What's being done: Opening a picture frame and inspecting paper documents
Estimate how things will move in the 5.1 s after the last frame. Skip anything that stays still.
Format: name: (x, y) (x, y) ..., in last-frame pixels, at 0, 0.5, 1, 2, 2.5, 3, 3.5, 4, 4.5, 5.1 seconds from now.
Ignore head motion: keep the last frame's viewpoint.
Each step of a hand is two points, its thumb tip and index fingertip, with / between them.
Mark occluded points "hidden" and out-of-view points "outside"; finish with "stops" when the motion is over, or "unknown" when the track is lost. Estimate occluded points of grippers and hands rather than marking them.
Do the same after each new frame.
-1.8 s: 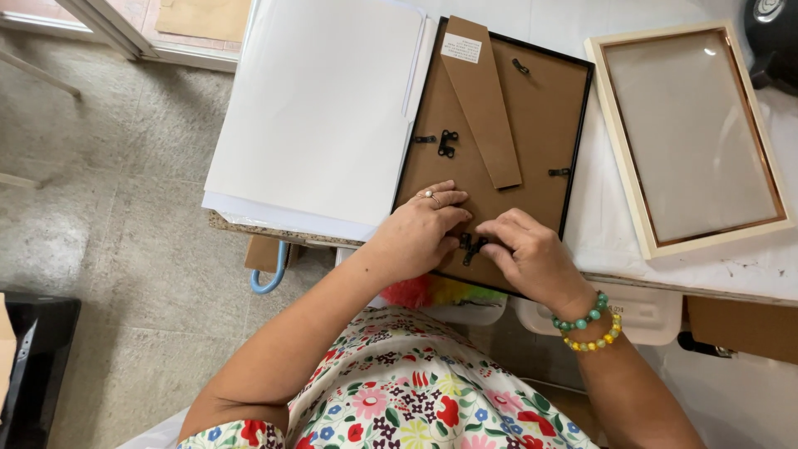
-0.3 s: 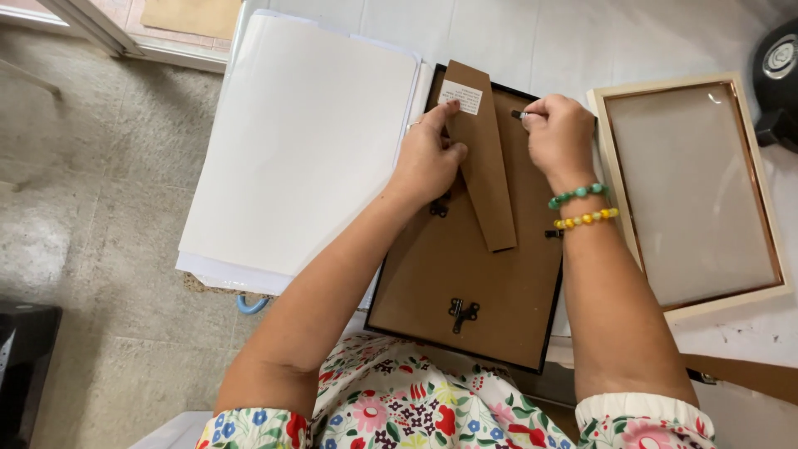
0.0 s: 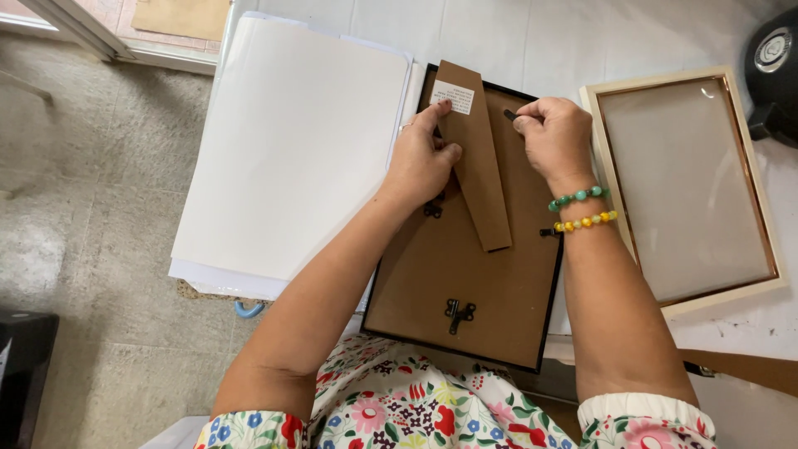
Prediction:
black picture frame with brown backing: (468, 218) (476, 221) (476, 221) (471, 222) (460, 241) (466, 244) stops
left hand: (455, 151)/(449, 106) (457, 160)/(453, 103) (526, 260)/(539, 205) (526, 255)/(531, 204) (535, 262)/(532, 246) (547, 257)/(536, 260) (540, 262)/(537, 259) (477, 264)/(443, 199) stops
right hand: (519, 121)/(519, 115) (560, 163)/(554, 154) (556, 241)/(558, 231) (563, 232)/(561, 218) (545, 267)/(554, 247) (544, 276)/(553, 248) (547, 275)/(554, 252) (542, 285)/(551, 264) (542, 269)/(548, 266) (545, 256)/(551, 254)

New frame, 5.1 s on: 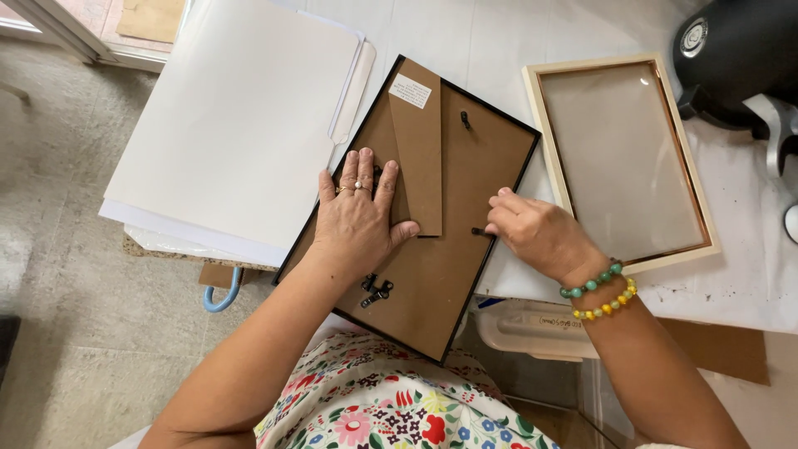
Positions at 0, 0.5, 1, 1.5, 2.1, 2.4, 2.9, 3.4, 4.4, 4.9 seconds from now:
left hand: (420, 228)/(391, 164) (410, 225)/(389, 162) (338, 193)/(342, 168) (341, 187)/(346, 168) (342, 189)/(344, 176) (342, 188)/(344, 173) stops
right hand: (488, 220)/(495, 219) (490, 235)/(504, 198) (501, 216)/(509, 182) (514, 186)/(516, 154) (368, 181)/(359, 173) (400, 162)/(421, 123) (475, 116)/(478, 100) (477, 112)/(475, 106) (374, 183)/(375, 178) (493, 216)/(498, 194)

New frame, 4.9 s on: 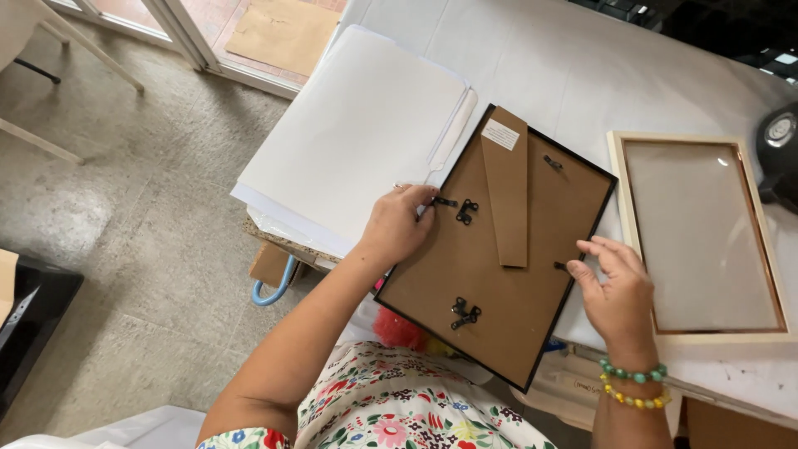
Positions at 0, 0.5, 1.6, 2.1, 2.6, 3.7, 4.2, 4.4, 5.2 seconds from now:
black picture frame with brown backing: (499, 244) (501, 243) (505, 242) (524, 255) (520, 256) (483, 231) (483, 233) (485, 225) (492, 223)
left hand: (430, 208)/(436, 193) (549, 267)/(552, 253) (568, 204)/(565, 195) (537, 157)/(541, 136) (517, 131)/(513, 134) (491, 189)/(504, 153) (499, 193)/(512, 152) (497, 189)/(503, 154) (395, 173)/(402, 152)
right hand: (571, 260)/(579, 240) (582, 280)/(601, 249) (564, 286)/(585, 279) (609, 277)/(611, 265) (614, 272)/(615, 262) (539, 193)/(535, 177) (539, 194)/(538, 182) (540, 193)/(538, 178) (463, 260)/(451, 255)

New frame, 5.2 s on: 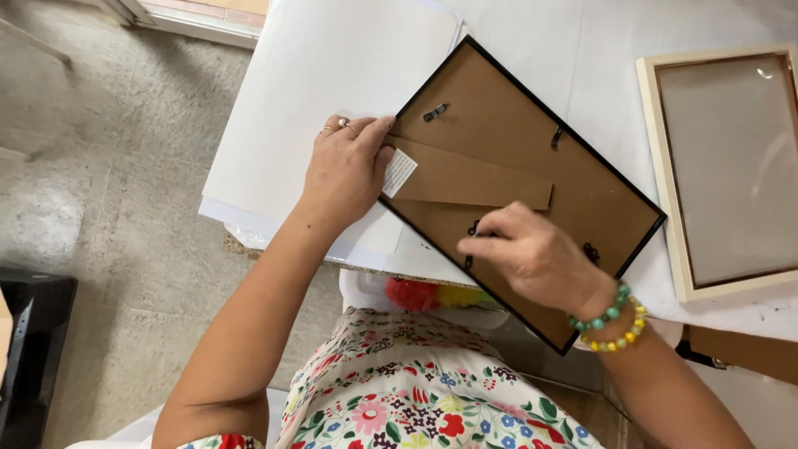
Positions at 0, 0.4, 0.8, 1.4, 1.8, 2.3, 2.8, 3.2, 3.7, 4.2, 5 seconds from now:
left hand: (387, 148)/(392, 121) (384, 140)/(392, 122) (450, 244)/(435, 234) (449, 251)/(438, 249) (449, 253)/(433, 250) (448, 253)/(432, 248) (452, 252)/(435, 252) (450, 250)/(432, 252) (450, 248)/(434, 251) (447, 245)/(431, 248) (446, 241)/(433, 250)
right hand: (481, 244)/(466, 239) (471, 256)/(461, 265) (468, 258)/(467, 256) (459, 265)/(463, 267) (470, 260)/(469, 255) (482, 248)/(479, 225) (473, 252)/(462, 246) (467, 262)/(465, 263) (464, 263)/(463, 264) (469, 256)/(468, 266) (470, 262)/(466, 247)

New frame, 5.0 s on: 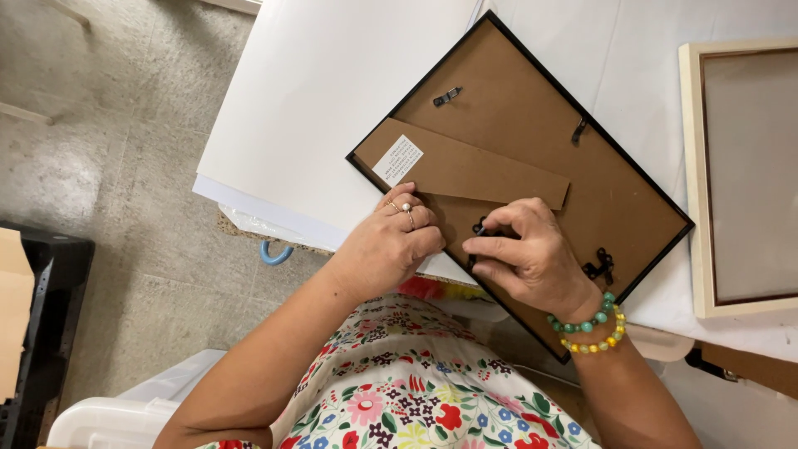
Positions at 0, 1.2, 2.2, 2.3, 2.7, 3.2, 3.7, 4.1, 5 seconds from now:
black picture frame with brown backing: (524, 187) (519, 202) (522, 200) (522, 200) (513, 192) (514, 187) (511, 200) (508, 205) (536, 196)
left hand: (447, 240)/(434, 247) (388, 131)/(378, 112) (417, 111)/(432, 124) (413, 111)/(432, 125) (404, 120)/(413, 119) (410, 123)/(395, 104) (556, 195)/(555, 147) (559, 198)/(555, 138) (560, 196)/(555, 118)
right hand: (471, 263)/(468, 247) (541, 204)/(559, 170) (639, 175)/(616, 197) (638, 174)/(615, 194) (511, 166)/(530, 159) (647, 268)/(665, 235) (629, 266)/(642, 243) (608, 200)/(605, 189) (583, 117)/(591, 122)

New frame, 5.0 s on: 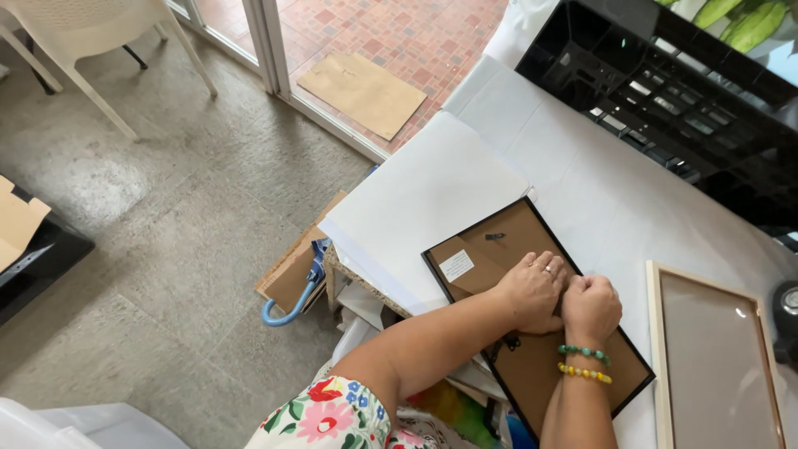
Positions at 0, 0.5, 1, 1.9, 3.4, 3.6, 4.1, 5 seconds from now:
black picture frame with brown backing: (539, 324) (527, 315) (528, 312) (536, 301) (554, 308) (553, 306) (556, 299) (553, 310)
left hand: (561, 323)/(565, 269) (555, 326)/(560, 269) (555, 324)/(558, 265) (496, 274)/(504, 237) (496, 276)/(514, 249) (496, 277)/(515, 251) (497, 277)/(515, 247) (491, 274)/(501, 239)
right hand: (580, 279)/(584, 285) (569, 278)/(571, 283) (561, 277)/(565, 273) (617, 318)/(623, 327) (502, 271)/(508, 275) (506, 271)/(511, 275) (506, 268)/(513, 277) (531, 290)/(544, 272)

